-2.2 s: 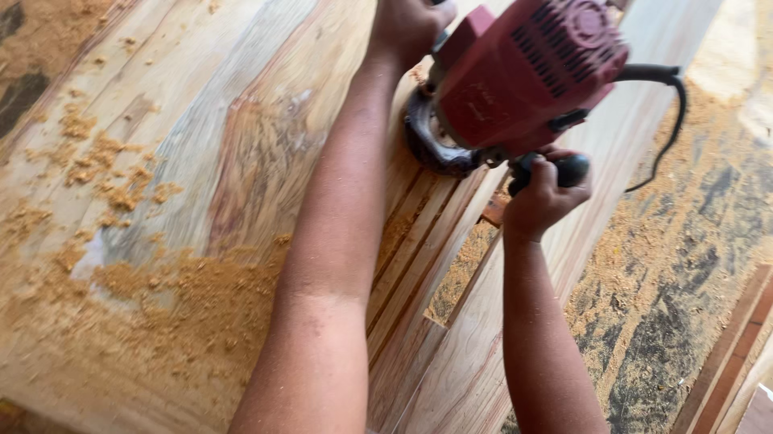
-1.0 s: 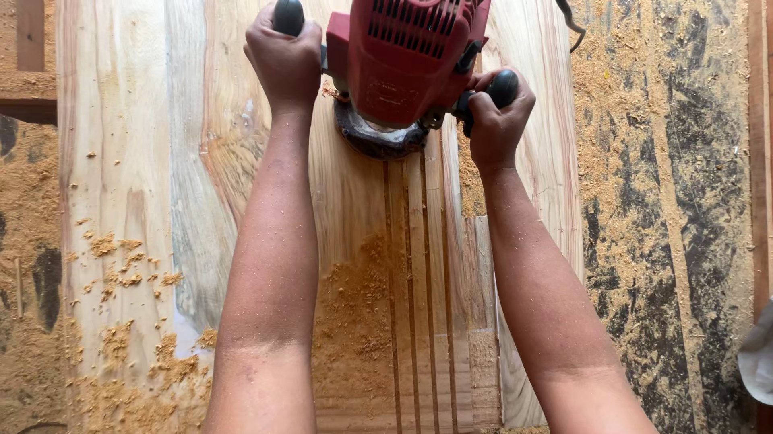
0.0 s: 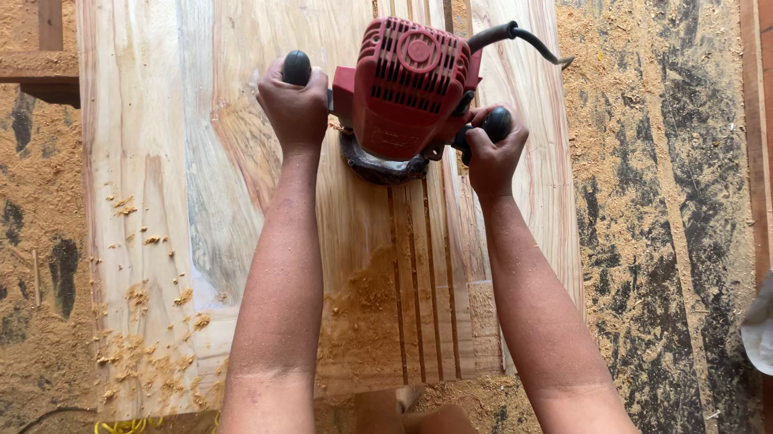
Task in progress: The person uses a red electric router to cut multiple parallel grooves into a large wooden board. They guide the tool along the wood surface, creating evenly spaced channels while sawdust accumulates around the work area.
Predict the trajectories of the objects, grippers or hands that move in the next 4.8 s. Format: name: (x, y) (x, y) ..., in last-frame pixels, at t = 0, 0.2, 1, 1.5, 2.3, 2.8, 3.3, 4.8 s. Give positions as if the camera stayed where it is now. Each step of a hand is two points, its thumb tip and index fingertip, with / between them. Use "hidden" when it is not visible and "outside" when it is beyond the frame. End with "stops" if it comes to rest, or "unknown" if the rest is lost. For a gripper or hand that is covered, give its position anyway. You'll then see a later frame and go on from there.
red electric router: (402, 99) (405, 119) (412, 185) (416, 234) (424, 291) (420, 326) (421, 338) (435, 427)
left hand: (310, 71)/(309, 86) (310, 91)/(309, 107) (318, 161)/(315, 178) (321, 209)/(318, 225) (326, 265)/(320, 285) (328, 298)/(327, 316) (331, 307)/(331, 322) (336, 404)/(338, 426)
right hand: (475, 131)/(475, 126) (476, 152)/(476, 148) (483, 218)/(485, 214) (488, 264)/(488, 260) (493, 317)/(495, 313) (496, 344)/(497, 345) (498, 354)/(500, 355) outside

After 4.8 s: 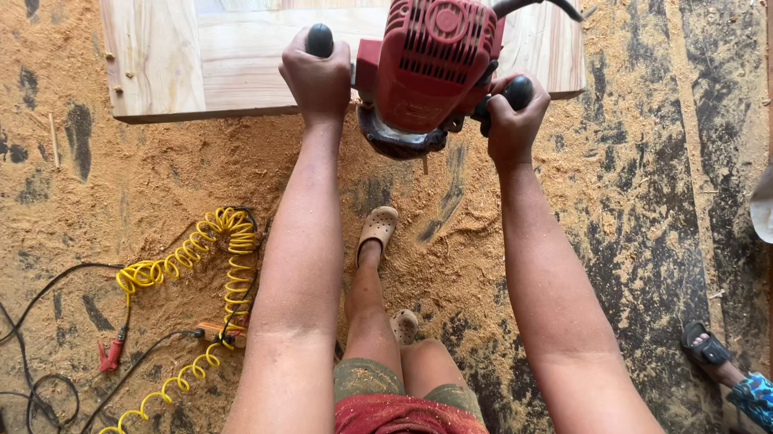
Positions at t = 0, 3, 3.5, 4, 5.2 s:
red electric router: (428, 66) hidden hidden hidden (424, 102)

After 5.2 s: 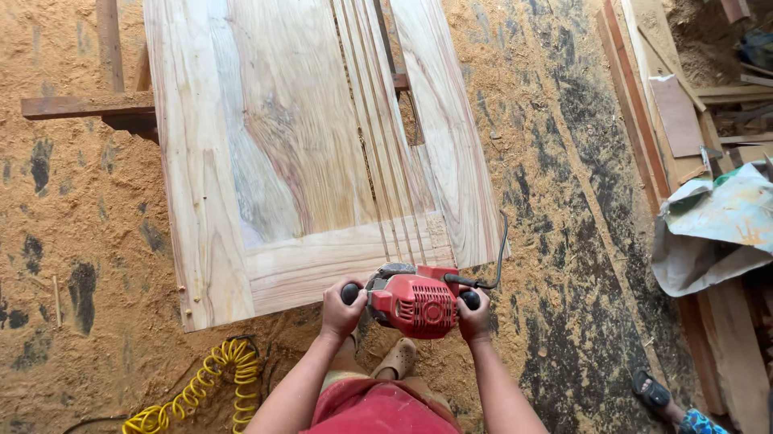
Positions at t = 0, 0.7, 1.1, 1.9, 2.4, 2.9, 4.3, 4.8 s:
red electric router: (413, 301) (419, 312) (409, 331) (405, 326) (404, 316) (402, 309) (398, 321) (399, 323)
left hand: (364, 291)/(361, 289) (362, 302)/(361, 299) (353, 317)/(351, 313) (351, 310)/(350, 306) (347, 299)/(347, 297) (350, 304)/(347, 285) (360, 140)/(361, 138) (357, 141)/(362, 141)
right hand: (458, 300)/(457, 295) (464, 308)/(460, 303) (454, 324)/(451, 313) (446, 317)/(446, 310) (443, 307)/(442, 300) (443, 301)/(444, 302) stops

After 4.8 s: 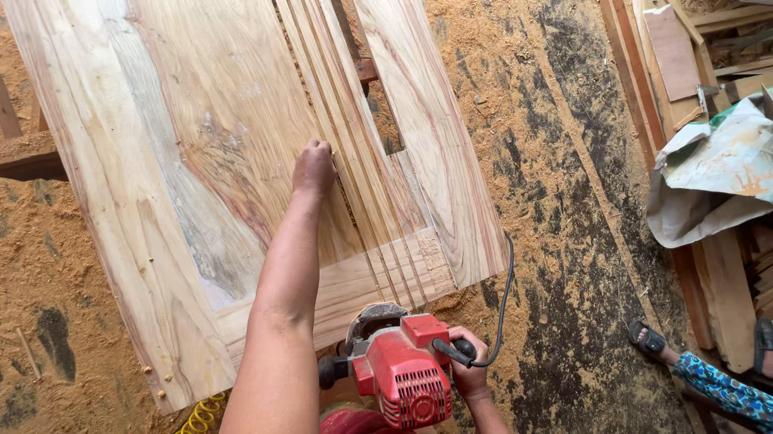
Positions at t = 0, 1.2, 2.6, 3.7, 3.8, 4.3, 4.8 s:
red electric router: (402, 371) (400, 370) hidden (403, 326) (404, 325) (410, 327) (413, 330)
left hand: (325, 153)/(330, 153) (331, 195)/(330, 192) unknown

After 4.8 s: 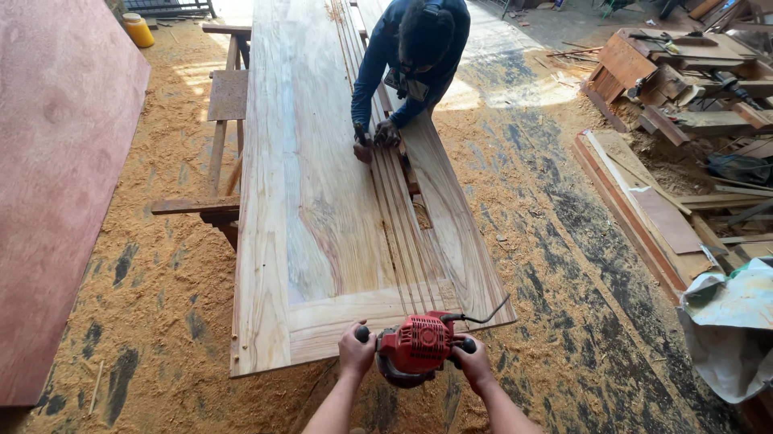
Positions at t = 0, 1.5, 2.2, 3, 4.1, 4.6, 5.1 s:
red electric router: (417, 346) (415, 347) (418, 339) (415, 331) (415, 332) (412, 324) (412, 321)
left hand: (373, 331)/(367, 327) (365, 336)/(366, 339) (366, 328)/(365, 335) (365, 325)/(365, 330) (365, 316)/(364, 331) unknown
right hand: (449, 344)/(448, 338) (452, 341)/(454, 345) (458, 337)/(458, 342) (456, 332)/(456, 336) (458, 326)/(463, 324) (460, 320)/(465, 317) (456, 315)/(462, 314)

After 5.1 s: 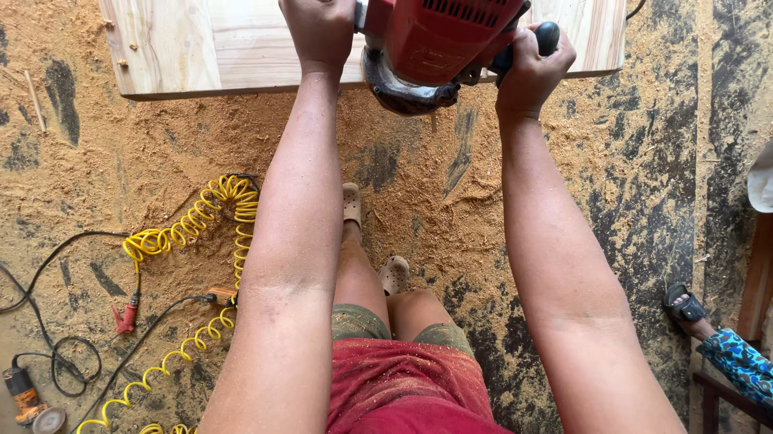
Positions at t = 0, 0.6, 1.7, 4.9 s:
red electric router: (437, 34) (440, 8) outside outside
left hand: outside/(338, 15) outside outside outside
right hand: (523, 33)/(534, 34) (520, 20)/(530, 21) outside outside

